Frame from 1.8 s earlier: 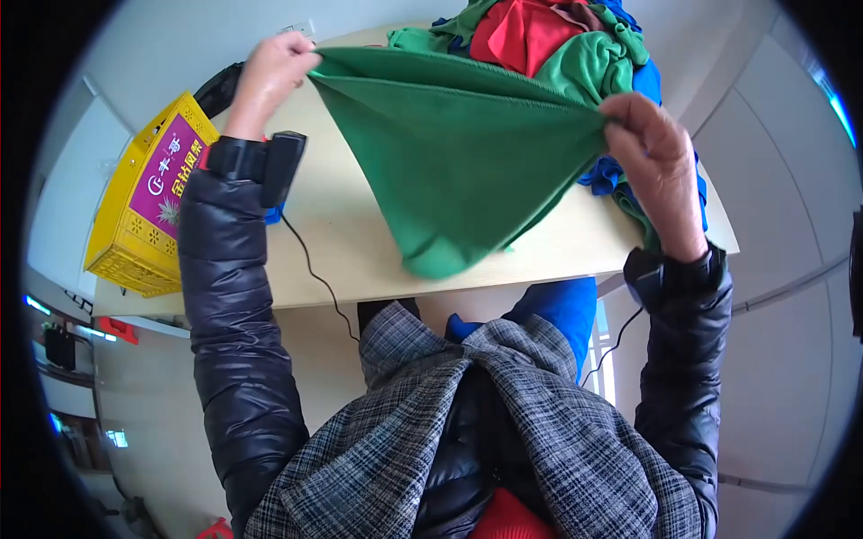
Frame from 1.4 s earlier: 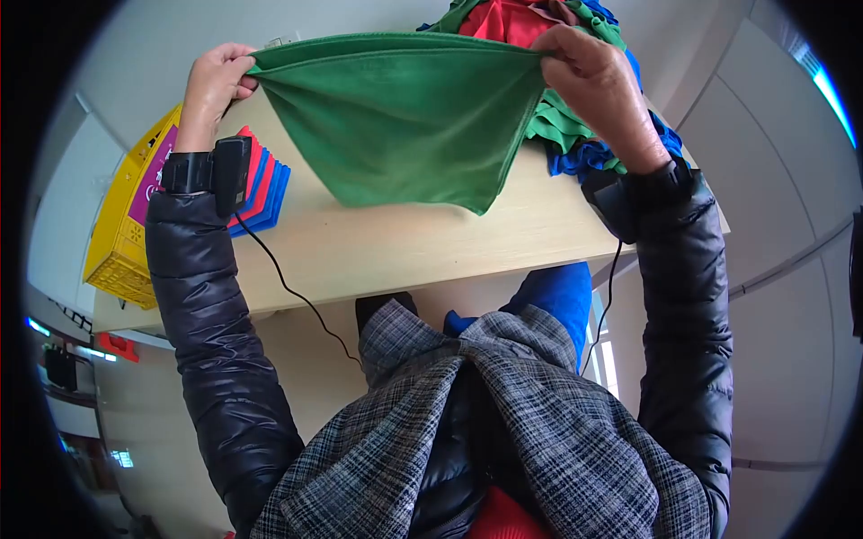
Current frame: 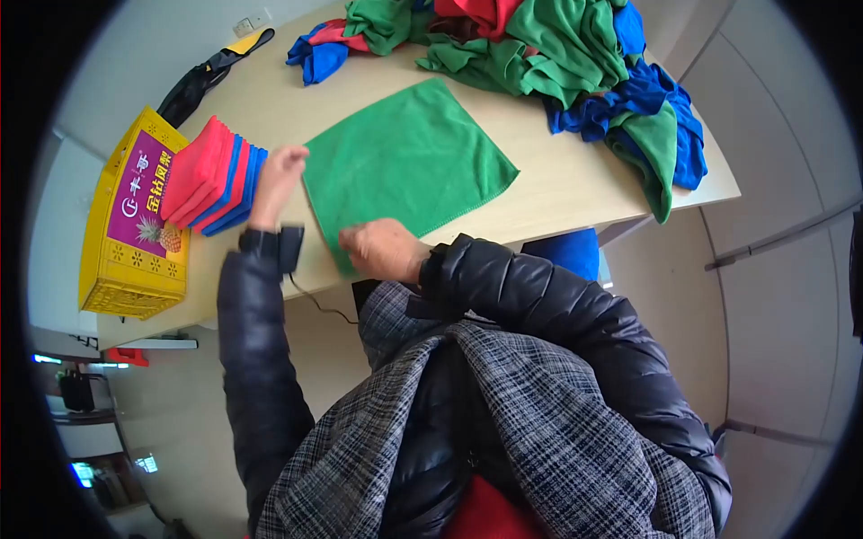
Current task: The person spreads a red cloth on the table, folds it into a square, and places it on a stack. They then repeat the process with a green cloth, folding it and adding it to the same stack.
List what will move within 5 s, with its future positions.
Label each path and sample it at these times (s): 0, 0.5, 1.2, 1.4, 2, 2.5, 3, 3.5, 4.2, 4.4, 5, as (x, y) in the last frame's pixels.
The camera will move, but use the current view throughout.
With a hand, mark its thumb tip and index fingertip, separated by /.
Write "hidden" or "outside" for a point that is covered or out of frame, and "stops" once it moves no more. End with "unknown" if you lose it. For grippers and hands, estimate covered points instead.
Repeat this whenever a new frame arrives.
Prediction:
green cloth: (402, 164) (394, 176) (394, 175) (392, 169) (390, 167) (390, 166) (394, 170) (390, 170) (387, 174) (381, 174) (379, 181)
left hand: (298, 161)/(303, 154) (355, 279)/(347, 259) (353, 266)/(350, 248) (454, 228)/(440, 206) (481, 174)/(471, 176) (476, 177)/(472, 172) (486, 172)/(486, 166) (482, 173)/(483, 164) (481, 174)/(484, 165) (478, 173)/(480, 168) (341, 259)/(333, 252)
right hand: (353, 246)/(350, 241) (504, 169)/(509, 160) (489, 168)/(491, 174) (489, 166)/(490, 177) (490, 170)/(487, 173) (489, 167)/(491, 167) (498, 164)/(497, 157) (498, 172)/(487, 159) (495, 176)/(482, 159) (492, 175)/(479, 158) (490, 157)/(481, 152)

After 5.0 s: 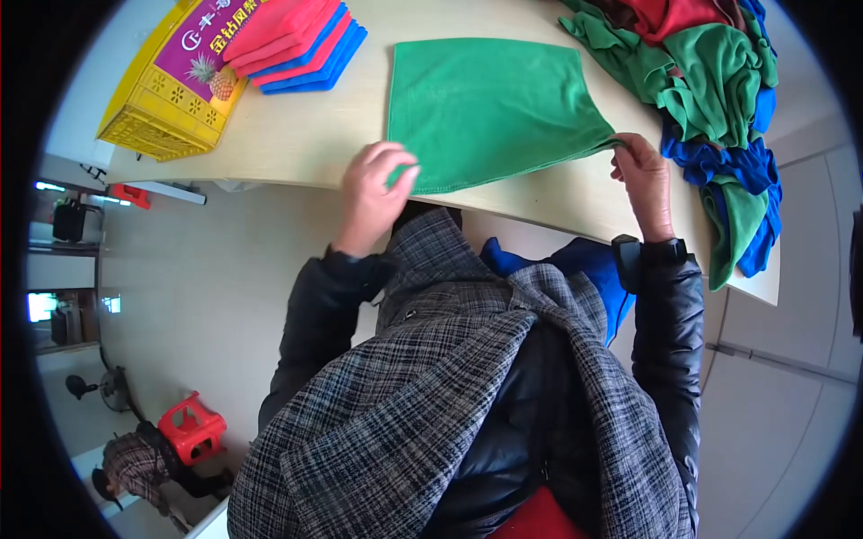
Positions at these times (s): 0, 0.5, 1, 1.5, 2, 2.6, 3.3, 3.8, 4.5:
green cloth: (488, 110) (488, 112) (514, 67) (538, 93) (528, 85) (513, 138) (505, 134) stops
left hand: (421, 171)/(417, 160) (394, 197)/(395, 180) (309, 65)/(310, 48) outside (367, 119)/(376, 109) (372, 201)/(376, 192) (463, 96)/(456, 67) (493, 79)/(486, 52) (473, 154)/(471, 112)
right hand: (616, 148)/(609, 137) (619, 148)/(613, 138) (708, 93)/(701, 76) (726, 46)/(714, 36) (647, 164)/(646, 154) (619, 240)/(618, 230) (557, 111)/(574, 87) (517, 82)/(533, 58) (525, 168)/(543, 127)

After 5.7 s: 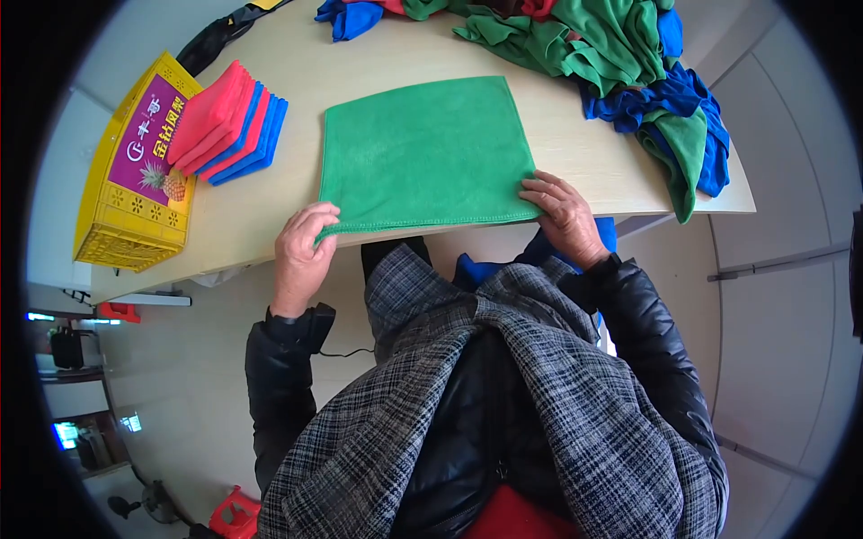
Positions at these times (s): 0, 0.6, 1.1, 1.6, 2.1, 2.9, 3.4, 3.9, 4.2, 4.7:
left hand: (329, 236)/(331, 221) (323, 145)/(317, 146) (327, 168)/(313, 153) (326, 186)/(307, 161) (327, 188)/(308, 163) (393, 185)/(389, 154) (374, 183)/(356, 153) (515, 449)/(453, 402) (524, 469)/(475, 420) (501, 468)/(451, 407)
right hand: (537, 217)/(522, 191) (496, 114)/(502, 119) (507, 133)/(512, 134) (519, 150)/(522, 129) (523, 160)/(527, 134) (416, 195)/(414, 156) unknown

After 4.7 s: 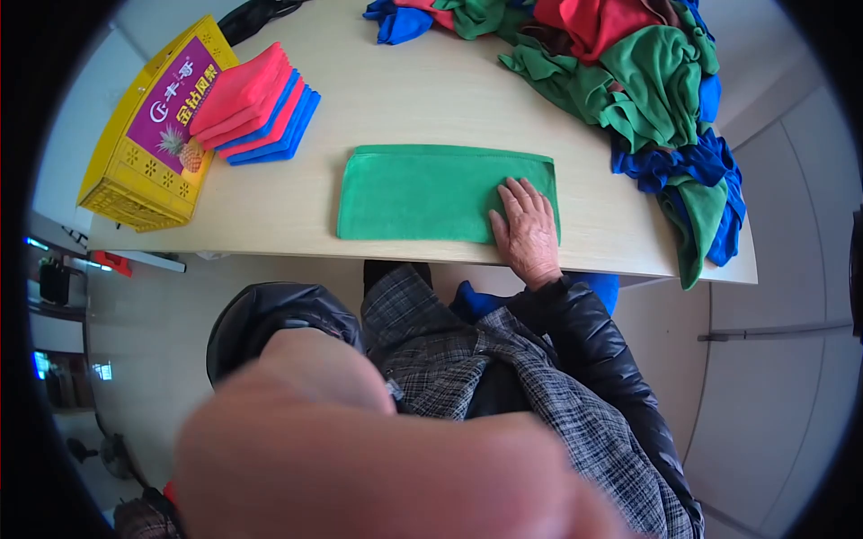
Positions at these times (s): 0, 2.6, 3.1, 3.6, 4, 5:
left hand: (527, 535)/(495, 490) outside/(487, 537) outside/(474, 513) outside/(454, 496) (542, 430)/(513, 398) (388, 182)/(364, 155)

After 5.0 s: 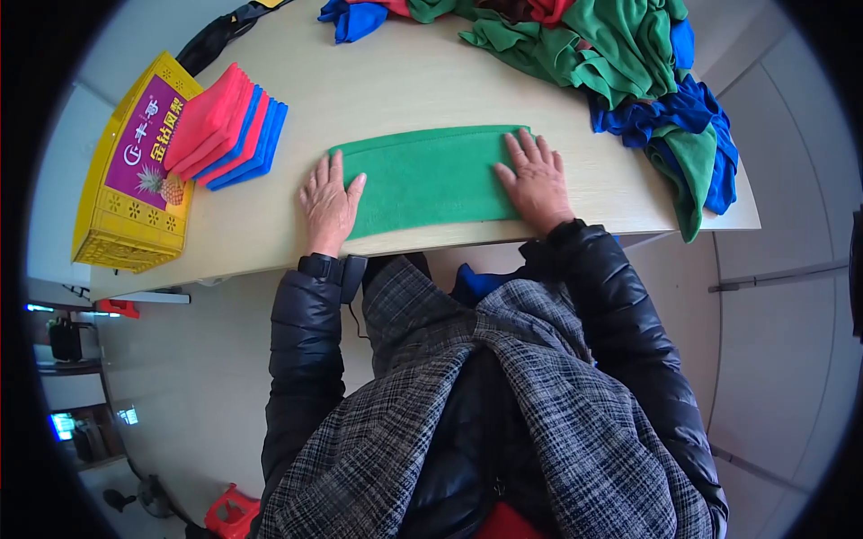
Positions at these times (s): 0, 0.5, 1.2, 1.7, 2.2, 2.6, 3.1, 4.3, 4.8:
green cloth: (431, 179) (429, 179) (406, 195) (455, 173) (465, 162) (459, 176) stops
left hand: (363, 179)/(335, 156) (347, 179)/(341, 180) (312, 184)/(322, 178) (429, 128)/(428, 129) (498, 141)/(482, 141) (480, 178)/(468, 159) (454, 231)/(475, 194) (443, 231)/(432, 203) (427, 226)/(434, 201)
right hand: (496, 168)/(512, 134) (434, 202)/(440, 162) (403, 195)/(411, 158) (433, 243)/(429, 205) (466, 235)/(468, 197) (474, 240)/(477, 202) (532, 190)/(532, 171) (466, 172)/(475, 137) (467, 172)/(477, 139)

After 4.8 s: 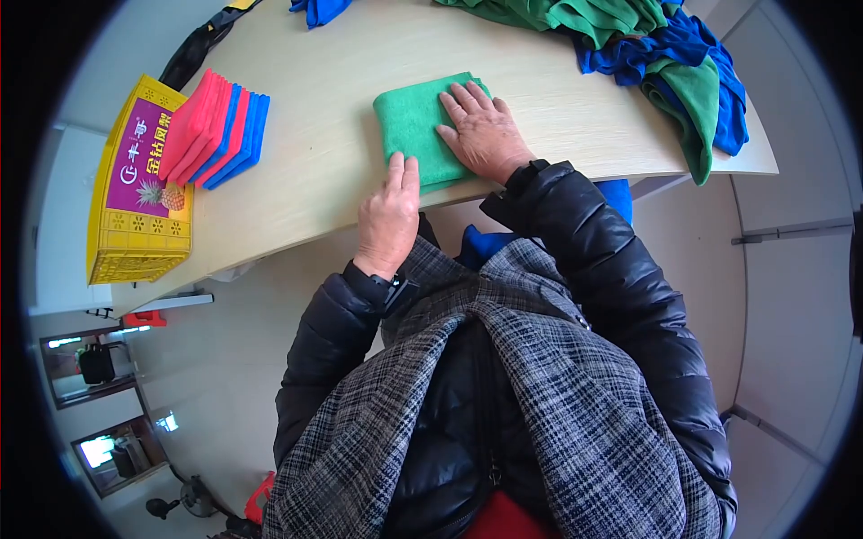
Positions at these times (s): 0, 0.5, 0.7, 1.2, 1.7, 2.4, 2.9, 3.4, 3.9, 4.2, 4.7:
left hand: (404, 187)/(407, 161) (388, 207)/(390, 174) (387, 158)/(383, 124) (390, 124)/(364, 104) (425, 199)/(406, 156) (428, 155)/(408, 117) (430, 143)/(411, 107) (434, 156)/(414, 116) (432, 164)/(408, 122) (432, 165)/(409, 123) (436, 140)/(410, 104)
right hand: (441, 127)/(448, 93) (462, 120)/(469, 84) (432, 121)/(437, 82) (428, 124)/(439, 88) unknown

